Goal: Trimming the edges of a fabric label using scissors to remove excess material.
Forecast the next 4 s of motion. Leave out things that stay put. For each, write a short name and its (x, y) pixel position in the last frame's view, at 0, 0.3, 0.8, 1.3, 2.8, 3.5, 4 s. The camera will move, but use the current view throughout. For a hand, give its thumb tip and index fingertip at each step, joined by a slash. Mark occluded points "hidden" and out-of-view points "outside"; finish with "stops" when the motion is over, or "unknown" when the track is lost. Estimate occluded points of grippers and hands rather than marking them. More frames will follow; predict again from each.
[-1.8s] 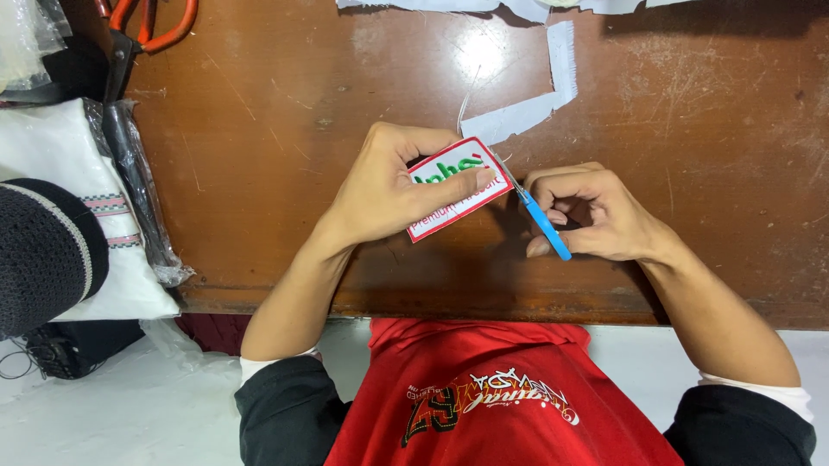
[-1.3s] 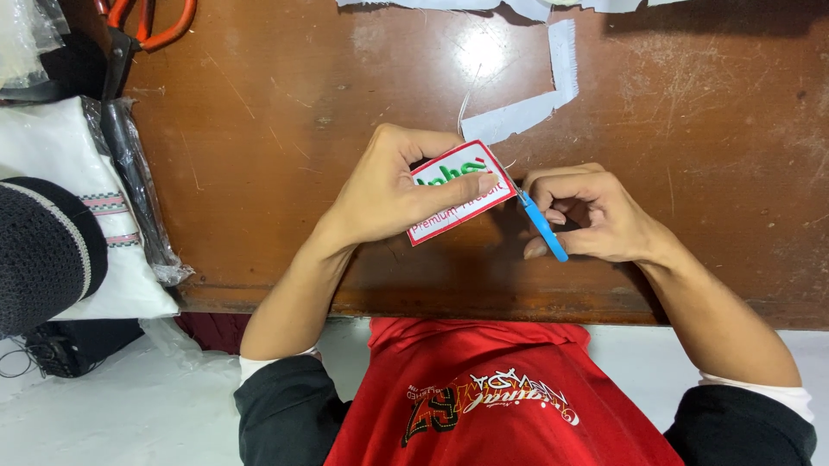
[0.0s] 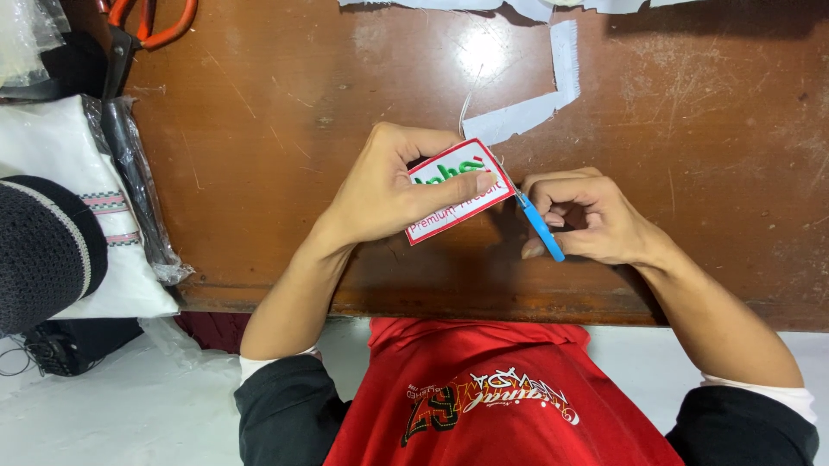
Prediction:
left hand: (494, 182)/(495, 184) (493, 181)/(494, 186) (493, 181)/(491, 189) (497, 192)/(490, 200) (481, 178)/(497, 184) (482, 161)/(473, 177) (491, 173)/(491, 183)

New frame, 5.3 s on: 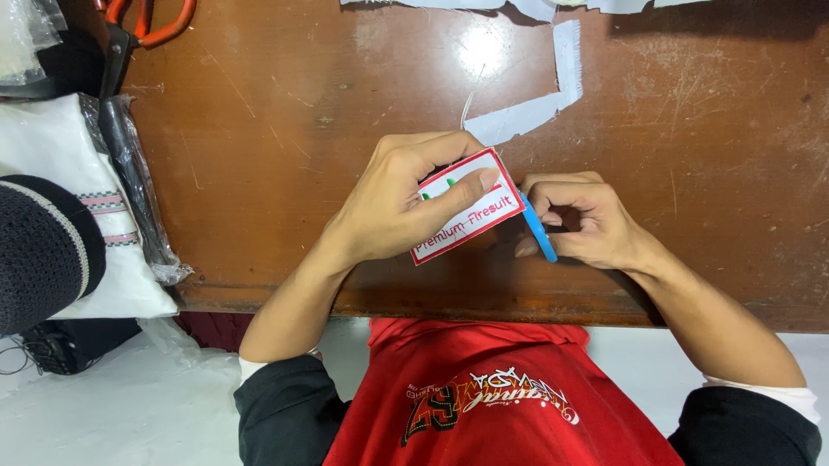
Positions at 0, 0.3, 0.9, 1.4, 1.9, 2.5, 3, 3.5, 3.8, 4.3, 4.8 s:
left hand: (491, 174)/(494, 186) (488, 159)/(491, 176) (495, 167)/(497, 180) (496, 166)/(501, 181) (501, 176)/(502, 187) (499, 173)/(501, 185) (494, 167)/(499, 180) (492, 164)/(497, 177) (491, 162)/(493, 172) stops

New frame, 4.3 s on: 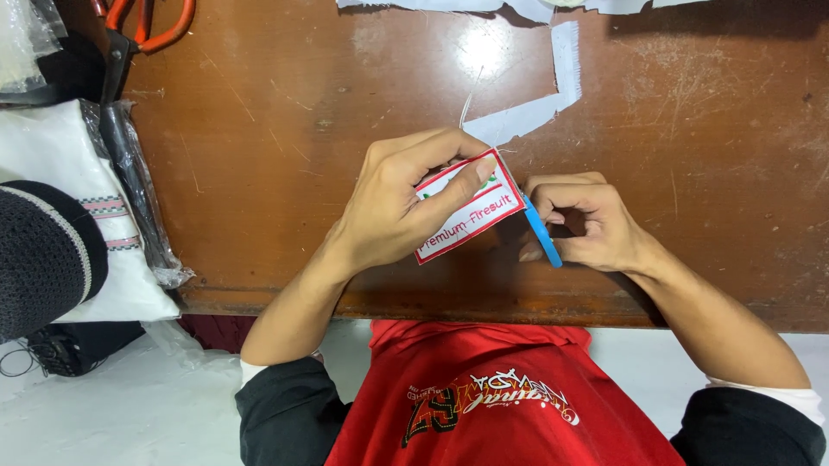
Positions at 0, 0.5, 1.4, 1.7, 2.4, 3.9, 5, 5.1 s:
red-bordered embroidered fabric label: (460, 206) (459, 204) (461, 210) (461, 211) (463, 213) (499, 177) (493, 194) (494, 194)
small blue-handled scissors: (530, 208) (528, 204) (528, 205) (530, 210) (530, 203) (548, 167) (532, 192) (531, 191)
left hand: (486, 163)/(489, 174) (486, 163)/(489, 171) (493, 171)/(499, 183) (493, 170)/(496, 183) (494, 173)/(497, 185) (505, 144)/(506, 118) (496, 147)/(487, 132) (496, 147)/(487, 134)
right hand: (513, 255)/(556, 237) (511, 248)/(558, 236) (510, 249)/(552, 240) (512, 255)/(558, 235) (516, 247)/(555, 236) (528, 211)/(557, 209) (519, 230)/(545, 226) (521, 229)/(547, 225)

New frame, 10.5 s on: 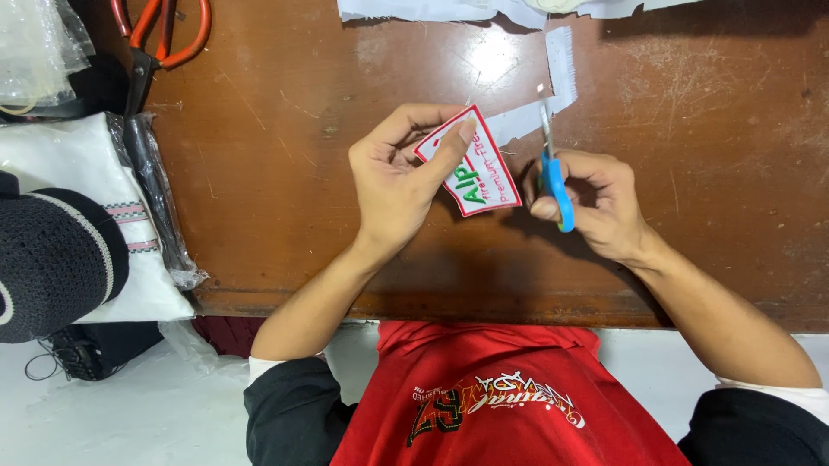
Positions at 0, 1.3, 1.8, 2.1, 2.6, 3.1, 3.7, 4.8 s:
red-bordered embroidered fabric label: (470, 160) (470, 161) (469, 159) (469, 158) (468, 158) (458, 131) (464, 113) (521, 207)
small blue-handled scissors: (552, 163) (525, 197) (525, 194) (526, 190) (526, 194) (544, 161) (571, 129) (567, 135)
left hand: (470, 128)/(461, 112) (481, 149)/(472, 141) (480, 149)/(472, 141) (479, 149)/(470, 141) (479, 146)/(470, 140) (475, 130)/(465, 122) (493, 139)/(471, 105) (541, 177)/(540, 160)
right hand: (525, 202)/(545, 211) (508, 237)/(534, 228) (507, 230)/(538, 226) (511, 225)/(547, 226) (507, 233)/(540, 226) (519, 201)/(549, 210) (524, 161)/(547, 166) (555, 167)/(592, 172)

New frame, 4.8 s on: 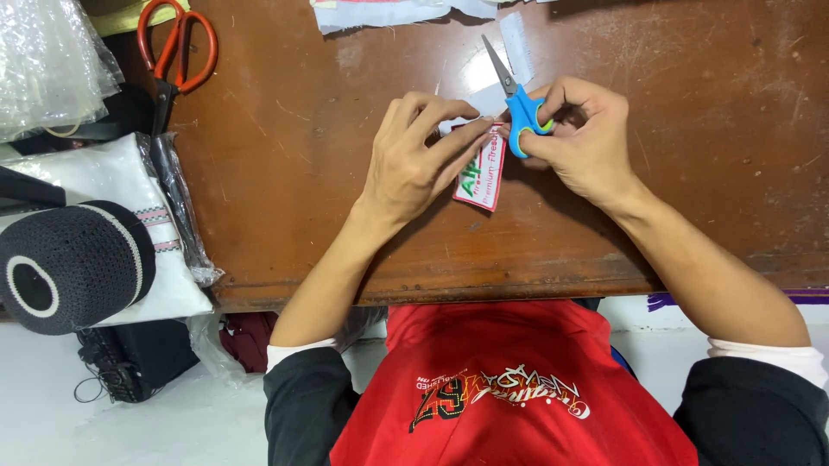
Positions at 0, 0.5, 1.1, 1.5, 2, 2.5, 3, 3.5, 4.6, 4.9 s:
red-bordered embroidered fabric label: (477, 164) (481, 168) (484, 165) (461, 139) (449, 139) (446, 139) (457, 133) (462, 129) (484, 113) (484, 112)
small blue-handled scissors: (518, 101) (518, 99) (517, 99) (517, 133) (510, 135) (508, 134) (504, 147) (481, 160) (496, 150) (495, 150)
left hand: (491, 136)/(486, 119) (489, 135)/(479, 126) (477, 133)/(475, 125) (449, 110)/(452, 99) (438, 106)/(447, 100) (431, 104)/(441, 101) stops
right hand: (514, 133)/(544, 130) (519, 133)/(544, 129) (495, 138)/(535, 134) (516, 177)/(543, 179) (518, 169)/(527, 185) (514, 174)/(535, 175) (514, 186)/(526, 191) (479, 195)/(509, 204) (518, 165)/(521, 196) (513, 169)/(521, 196)

